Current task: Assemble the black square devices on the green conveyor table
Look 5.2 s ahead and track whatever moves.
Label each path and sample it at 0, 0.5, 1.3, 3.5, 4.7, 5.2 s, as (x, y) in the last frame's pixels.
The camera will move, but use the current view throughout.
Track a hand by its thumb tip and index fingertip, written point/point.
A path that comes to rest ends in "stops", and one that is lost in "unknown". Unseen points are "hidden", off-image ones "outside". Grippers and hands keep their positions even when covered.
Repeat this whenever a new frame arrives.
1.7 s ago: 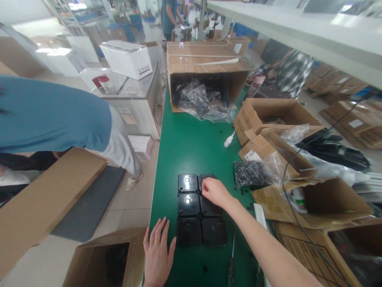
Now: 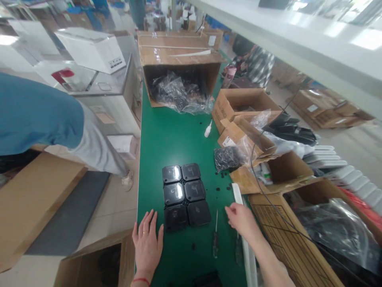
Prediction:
screwdriver with dark handle: (215, 238) (228, 231) (167, 176) (357, 190) (194, 166) (191, 171)
left hand: (160, 226)/(156, 214) (160, 227)/(156, 214) (167, 187)/(158, 170) (161, 244)/(153, 225) (185, 184)/(187, 169) (185, 188)/(188, 173)
right hand: (226, 205)/(229, 216) (228, 206)/(225, 214) (169, 164)/(173, 182) (318, 147)/(290, 189) (197, 158)/(194, 174) (191, 165)/(191, 181)

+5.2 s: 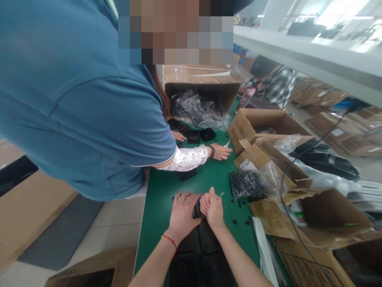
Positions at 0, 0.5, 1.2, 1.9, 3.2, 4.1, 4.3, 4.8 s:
screwdriver with dark handle: (212, 201) (204, 208) (232, 241) (210, 247) outside outside outside outside
left hand: (199, 216)/(203, 197) (198, 211)/(203, 197) (207, 251)/(207, 226) (204, 245)/(206, 227) outside/(172, 264) outside/(171, 265) outside/(170, 268) outside/(208, 264)
right hand: (211, 191)/(208, 211) (201, 196)/(198, 214) (231, 225)/(226, 252) (206, 235)/(205, 255) outside (172, 282)/outside (237, 286)/outside (233, 285)/outside

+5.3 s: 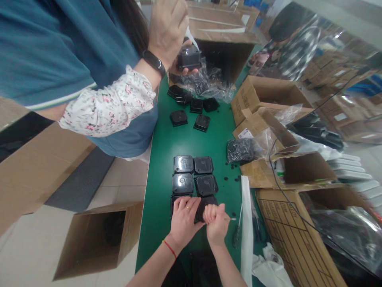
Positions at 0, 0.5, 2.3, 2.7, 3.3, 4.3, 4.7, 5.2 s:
screwdriver with dark handle: (220, 216) (205, 221) (211, 220) (211, 219) (217, 189) (188, 184) (176, 182) (165, 191)
left hand: (202, 217)/(201, 199) (199, 213)/(202, 199) (199, 215)/(201, 199) (199, 216)/(201, 199) (202, 221)/(200, 200) (170, 204)/(164, 187) (172, 194)/(173, 173) (172, 192)/(175, 176)
right hand: (215, 206)/(208, 222) (201, 214)/(197, 226) (211, 209)/(206, 227) (213, 211)/(206, 228) (221, 178)/(213, 195) unknown

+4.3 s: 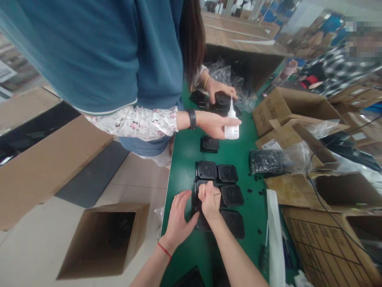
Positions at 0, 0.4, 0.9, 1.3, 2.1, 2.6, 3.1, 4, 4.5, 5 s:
screwdriver with dark handle: (224, 192) (211, 188) (199, 196) (205, 189) (217, 188) (212, 189) (229, 222) (216, 235) (227, 175) (209, 160)
left hand: (197, 211)/(193, 192) (198, 200)/(202, 178) (198, 197)/(202, 181) (198, 200)/(201, 181) (197, 201)/(200, 181) (198, 201)/(201, 181) (195, 213)/(192, 191) (195, 231)/(198, 211) (194, 185)/(192, 171) (198, 178)/(201, 161)

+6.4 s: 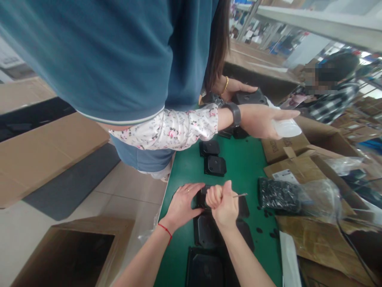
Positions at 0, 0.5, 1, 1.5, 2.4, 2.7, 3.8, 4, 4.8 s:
screwdriver with dark handle: (227, 197) (220, 194) (221, 196) (296, 225) (257, 202) (258, 203) (271, 209) (259, 203) hidden
left hand: (200, 208)/(206, 186) (200, 208)/(205, 185) (200, 207)/(206, 185) (210, 207)/(215, 186) (234, 215)/(236, 194) (233, 215)/(236, 194) (234, 215)/(236, 193) (234, 214)/(236, 193) (219, 207)/(220, 197)
right hand: (223, 180)/(217, 203) (224, 180)/(218, 203) (225, 180)/(217, 203) (304, 207)/(289, 232) (265, 189)/(256, 211) (268, 190)/(257, 212) (271, 192)/(258, 213) (267, 190)/(257, 212) unknown

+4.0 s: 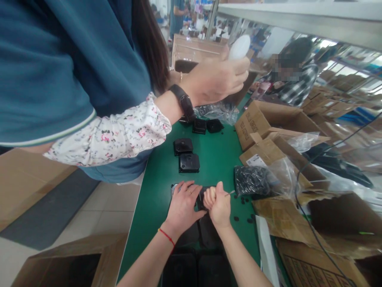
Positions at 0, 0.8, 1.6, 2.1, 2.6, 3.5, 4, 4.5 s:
screwdriver with dark handle: (219, 196) hidden (234, 243) stops
black square device: (190, 234) (190, 234) (185, 241) outside hidden hidden hidden hidden
black square device: (208, 232) (208, 232) (211, 246) hidden hidden hidden hidden hidden
black square device: (179, 271) (179, 271) (179, 271) (179, 271) (179, 271) outside outside hidden
black square device: (213, 271) (213, 271) (213, 271) (213, 271) (213, 271) outside hidden hidden
left hand: (204, 211)/(204, 190) (181, 207)/(181, 197) (168, 268)/(176, 229) outside unknown

